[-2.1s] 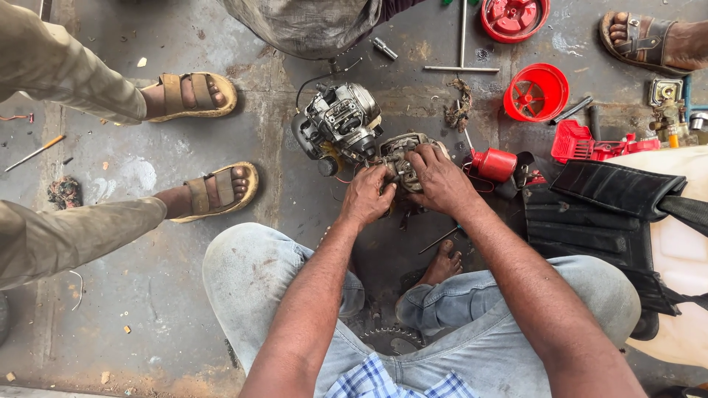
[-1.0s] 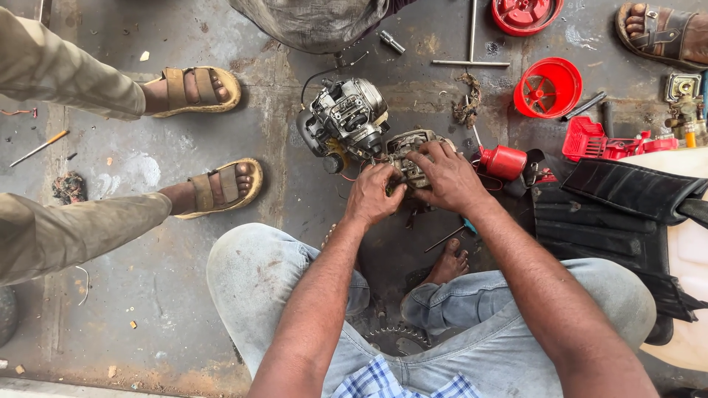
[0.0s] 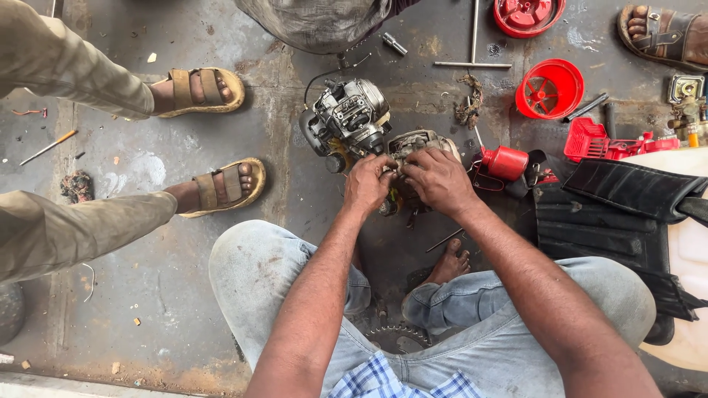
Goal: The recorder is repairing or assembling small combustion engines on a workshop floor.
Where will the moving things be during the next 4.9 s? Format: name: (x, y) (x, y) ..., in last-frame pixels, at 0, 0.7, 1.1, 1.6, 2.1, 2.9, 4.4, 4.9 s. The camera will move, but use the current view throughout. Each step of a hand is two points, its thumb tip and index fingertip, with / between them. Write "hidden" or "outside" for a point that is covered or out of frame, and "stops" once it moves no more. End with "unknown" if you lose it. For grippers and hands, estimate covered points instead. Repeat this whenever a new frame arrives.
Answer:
left hand: (395, 177)/(395, 166) (407, 187)/(399, 179) (404, 180)/(397, 170) (403, 182)/(397, 172) (403, 206)/(397, 197) (393, 188)/(392, 180) (396, 168)/(407, 160) (400, 170)/(406, 162)
right hand: (409, 184)/(404, 168) (423, 196)/(411, 151) (423, 197)/(413, 153) (421, 194)/(414, 153) (422, 197)/(414, 153) (393, 205)/(396, 195) (407, 187)/(409, 180) (406, 184)/(416, 179)

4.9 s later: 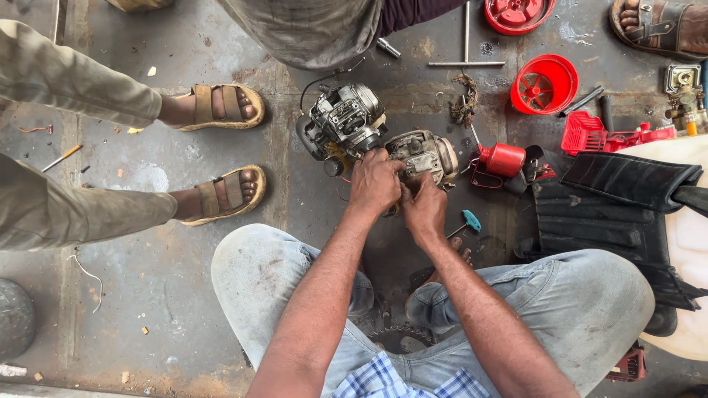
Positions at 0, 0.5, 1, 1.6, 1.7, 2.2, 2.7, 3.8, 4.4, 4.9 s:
left hand: (395, 175)/(401, 167) (400, 175)/(389, 176) (399, 174)/(391, 184) (397, 169)/(396, 184) (399, 173)/(395, 188) (386, 175)/(379, 177) (382, 188)/(379, 166) (381, 183)/(385, 167) (378, 186)/(384, 170) (375, 185)/(384, 169)
right hand: (401, 188)/(411, 183) (403, 184)/(412, 186) (425, 182)/(437, 156) (424, 193)/(430, 147) (425, 193)/(428, 148) (426, 192)/(425, 154) (402, 193)/(407, 185) (387, 190)/(387, 195) stops

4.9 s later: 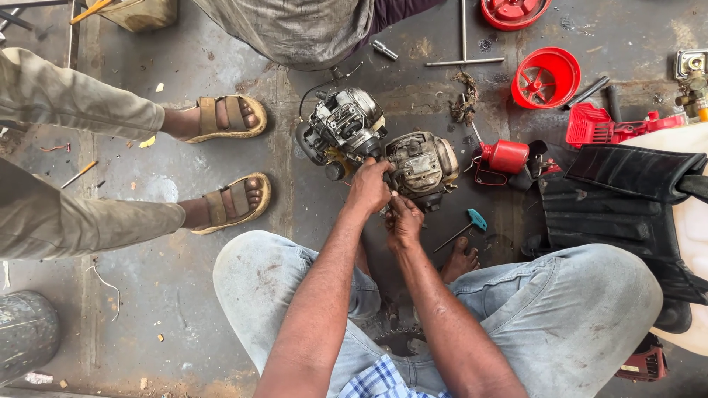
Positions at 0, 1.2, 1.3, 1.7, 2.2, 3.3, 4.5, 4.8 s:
left hand: (380, 187)/(389, 170) (385, 189)/(387, 172) (386, 189)/(387, 172) (384, 187)/(387, 174) (387, 184)/(388, 173) (393, 175)/(378, 180) (391, 168)/(375, 172) (353, 130)/(404, 146)
right hand: (395, 192)/(394, 195) (391, 193)/(394, 194) (391, 194)/(395, 193) (393, 195)/(394, 196) (396, 192)/(398, 195) (376, 212)/(410, 176) (394, 221)/(412, 176) (431, 170)/(431, 146)

